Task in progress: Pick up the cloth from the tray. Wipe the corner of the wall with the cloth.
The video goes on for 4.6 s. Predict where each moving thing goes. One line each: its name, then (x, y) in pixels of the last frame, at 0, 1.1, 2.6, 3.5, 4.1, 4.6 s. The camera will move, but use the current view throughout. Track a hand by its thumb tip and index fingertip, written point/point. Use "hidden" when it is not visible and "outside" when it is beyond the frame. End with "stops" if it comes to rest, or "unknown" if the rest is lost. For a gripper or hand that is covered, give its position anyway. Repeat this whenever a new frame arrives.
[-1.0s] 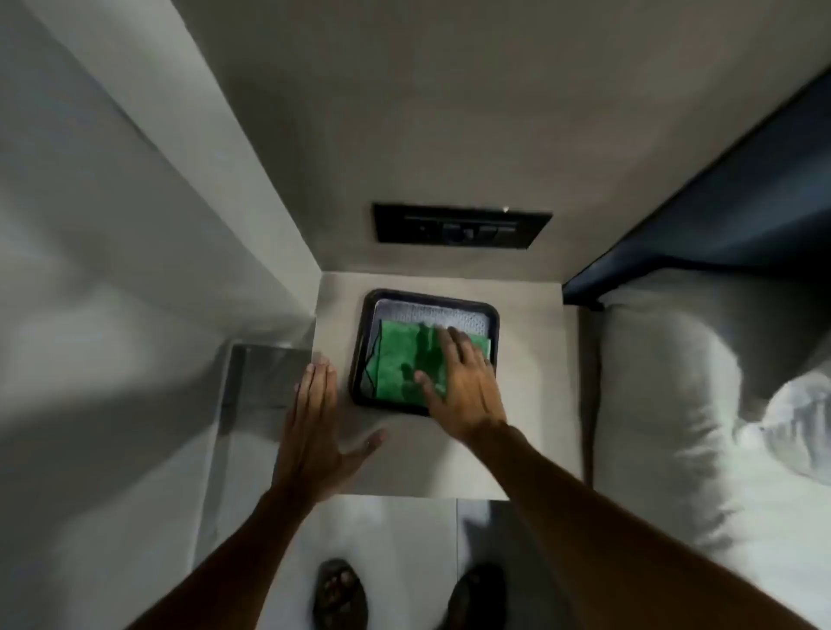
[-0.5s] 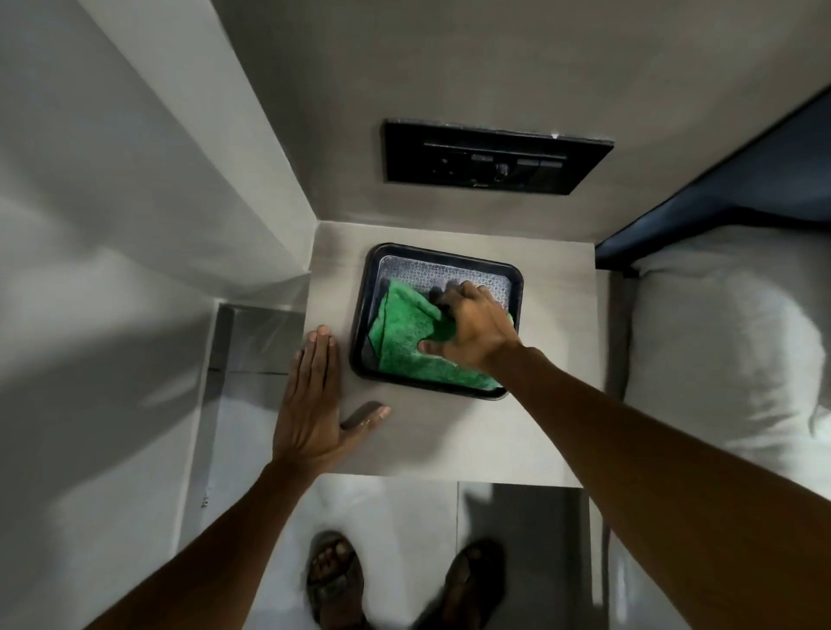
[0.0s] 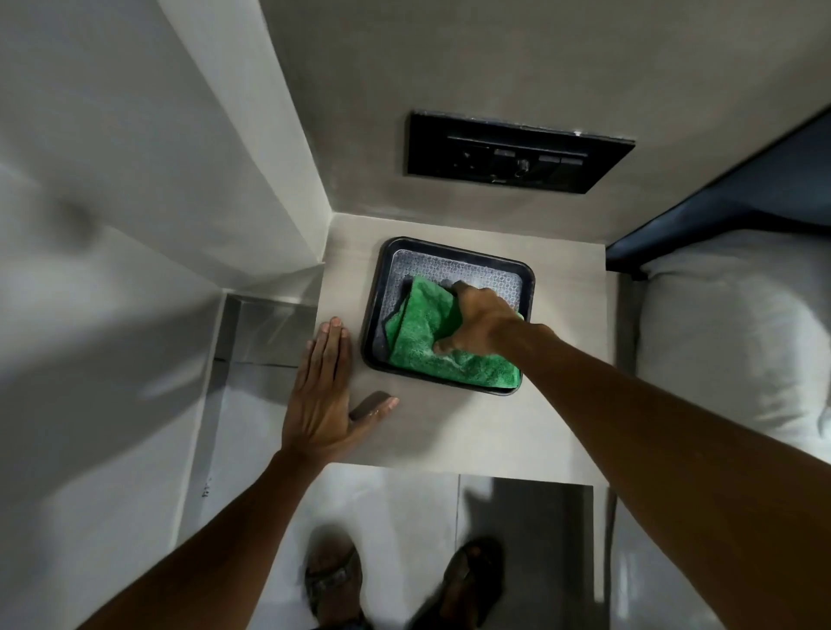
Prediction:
green cloth: (449, 335) (165, 460) (227, 468) (227, 479) stops
left hand: (390, 394)/(336, 328) (228, 552)/(167, 521) (269, 554)/(216, 565) (264, 557)/(212, 571) stops
right hand: (435, 351)/(446, 302) (179, 467)/(172, 444) (229, 509)/(213, 484) (238, 509)/(216, 493) (229, 498)/(214, 482) (227, 502)/(216, 483)

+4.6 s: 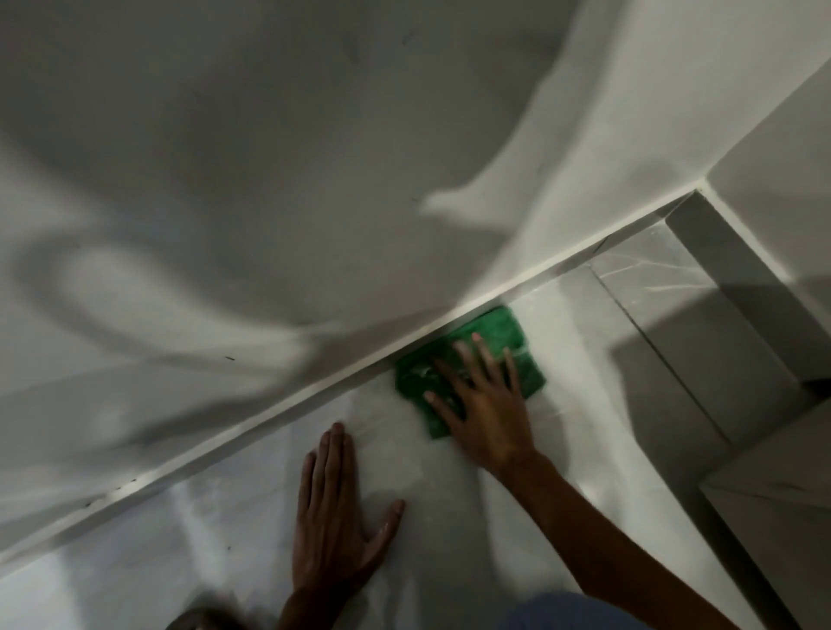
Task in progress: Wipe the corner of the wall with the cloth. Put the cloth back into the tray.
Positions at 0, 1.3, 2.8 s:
green cloth: (470, 369) (449, 440) hidden
left hand: (398, 498)/(341, 435) (380, 502)/(320, 424) outside
right hand: (436, 391)/(441, 358) (437, 438)/(424, 435) unknown

